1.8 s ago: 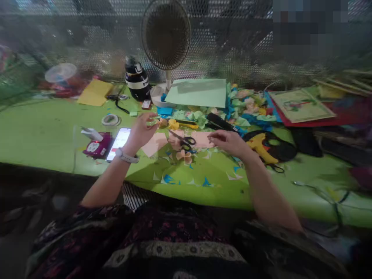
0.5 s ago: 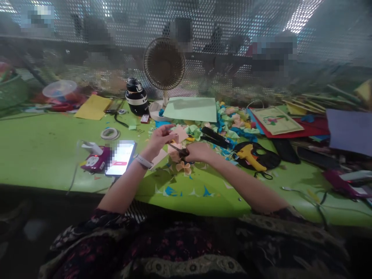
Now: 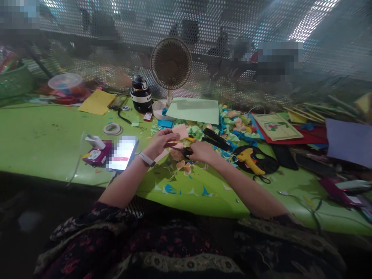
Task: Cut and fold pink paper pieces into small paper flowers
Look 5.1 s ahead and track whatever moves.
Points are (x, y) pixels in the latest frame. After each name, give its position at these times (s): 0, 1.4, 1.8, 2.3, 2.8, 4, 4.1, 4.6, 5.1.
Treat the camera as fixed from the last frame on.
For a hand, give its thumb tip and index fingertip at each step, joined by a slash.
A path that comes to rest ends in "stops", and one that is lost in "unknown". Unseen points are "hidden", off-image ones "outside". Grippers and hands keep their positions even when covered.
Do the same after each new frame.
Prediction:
black scissors: (184, 150) (194, 150) stops
left hand: (179, 134)/(172, 134) (186, 139)/(183, 139) (185, 139)/(181, 138) (185, 138)/(179, 137) (185, 138)/(178, 136) (184, 138)/(178, 135) (185, 138)/(178, 135) (186, 140)/(181, 137) (184, 137)/(177, 136)

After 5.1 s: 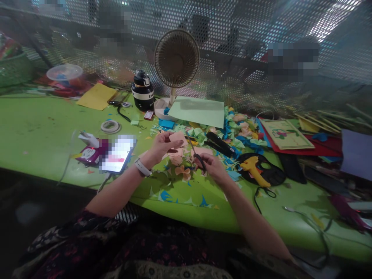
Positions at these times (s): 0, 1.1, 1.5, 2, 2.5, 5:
black scissors: (195, 154) (193, 157) (193, 157) (193, 157) (193, 156) (194, 168)
small pink paper square: (178, 139) (178, 140) (177, 140) (178, 140) (180, 142) (157, 143)
left hand: (184, 141)/(178, 139) (185, 142)/(178, 135) (183, 142)/(177, 134) (185, 144)/(179, 136) (187, 147)/(182, 137) (158, 124)/(158, 121)
right hand: (192, 160)/(195, 163) (189, 163)/(194, 166) (190, 163)/(194, 166) (191, 162)/(195, 166) (190, 160)/(195, 165) (202, 146)/(204, 147)

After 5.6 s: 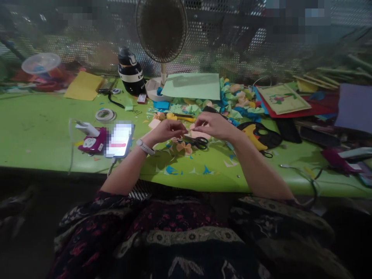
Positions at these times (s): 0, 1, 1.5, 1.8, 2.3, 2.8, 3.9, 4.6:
thin pink paper strip: (190, 129) (176, 116) (182, 125) (188, 133) (189, 124) (192, 130) (190, 121) (190, 125)
blue-handled needle tool: hidden (187, 134) (206, 121) (201, 128) (209, 124) (209, 126) hidden hidden
left hand: (187, 133)/(186, 134) (178, 115)/(175, 117) (183, 123)/(182, 126) (187, 136)/(187, 137) (188, 125)/(186, 127) (192, 129)/(192, 130) (187, 123)/(187, 124) (189, 125)/(188, 124)
right hand: (193, 129)/(197, 130) (192, 140)/(192, 138) (202, 129)/(201, 127) (189, 134)/(191, 140) (193, 122)/(193, 125) (192, 123)/(194, 127) (193, 122)/(196, 137) (192, 124)/(194, 139)

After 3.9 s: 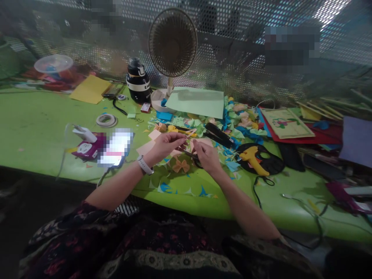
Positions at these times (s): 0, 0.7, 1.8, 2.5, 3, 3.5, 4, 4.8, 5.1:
thin pink paper strip: (190, 138) (190, 142) (184, 132) (184, 132) (186, 135) (186, 135) (185, 136) (185, 133) (183, 132)
left hand: (187, 140)/(187, 140) (189, 142)/(189, 141) (184, 134)/(180, 137) (183, 135)/(181, 135) (185, 137)/(182, 138) (184, 137)/(180, 138) (184, 137)/(183, 138) (184, 137)/(182, 138) (182, 134)/(180, 136)
right hand: (193, 140)/(195, 154) (193, 141)/(193, 156) (188, 147)/(186, 144) (188, 147)/(184, 144) (188, 148)/(184, 145) (187, 149)/(185, 145) (188, 148)/(184, 146) stops

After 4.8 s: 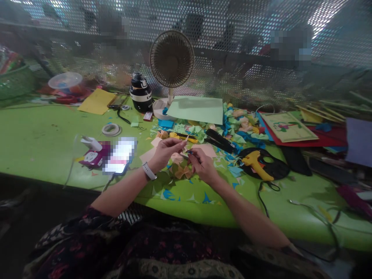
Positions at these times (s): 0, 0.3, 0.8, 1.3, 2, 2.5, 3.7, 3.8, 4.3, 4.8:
thin pink paper strip: (186, 139) (184, 139) (185, 145) (191, 164) (195, 149) (195, 148) (191, 148) (191, 148) (190, 147) (188, 147)
blue-handled needle tool: (195, 156) (194, 156) (202, 151) (200, 157) (208, 149) (209, 149) (202, 157) (202, 157) (200, 156) (198, 156)
left hand: (185, 143)/(183, 145) (183, 141)/(180, 143) (184, 143)/(182, 145) (187, 152)/(183, 157) (191, 151)/(190, 153) (191, 152)/(191, 153) (188, 149)/(188, 149) (189, 150)/(189, 150) (190, 149)/(188, 150) (188, 146)/(187, 147)
right hand: (188, 154)/(187, 153) (188, 155)/(187, 154) (197, 152)/(197, 150) (190, 162)/(191, 164) (198, 146)/(197, 148) (198, 146)/(197, 148) (192, 150)/(194, 161) (193, 150)/(194, 161) (192, 151)/(191, 161) (189, 155)/(186, 153)

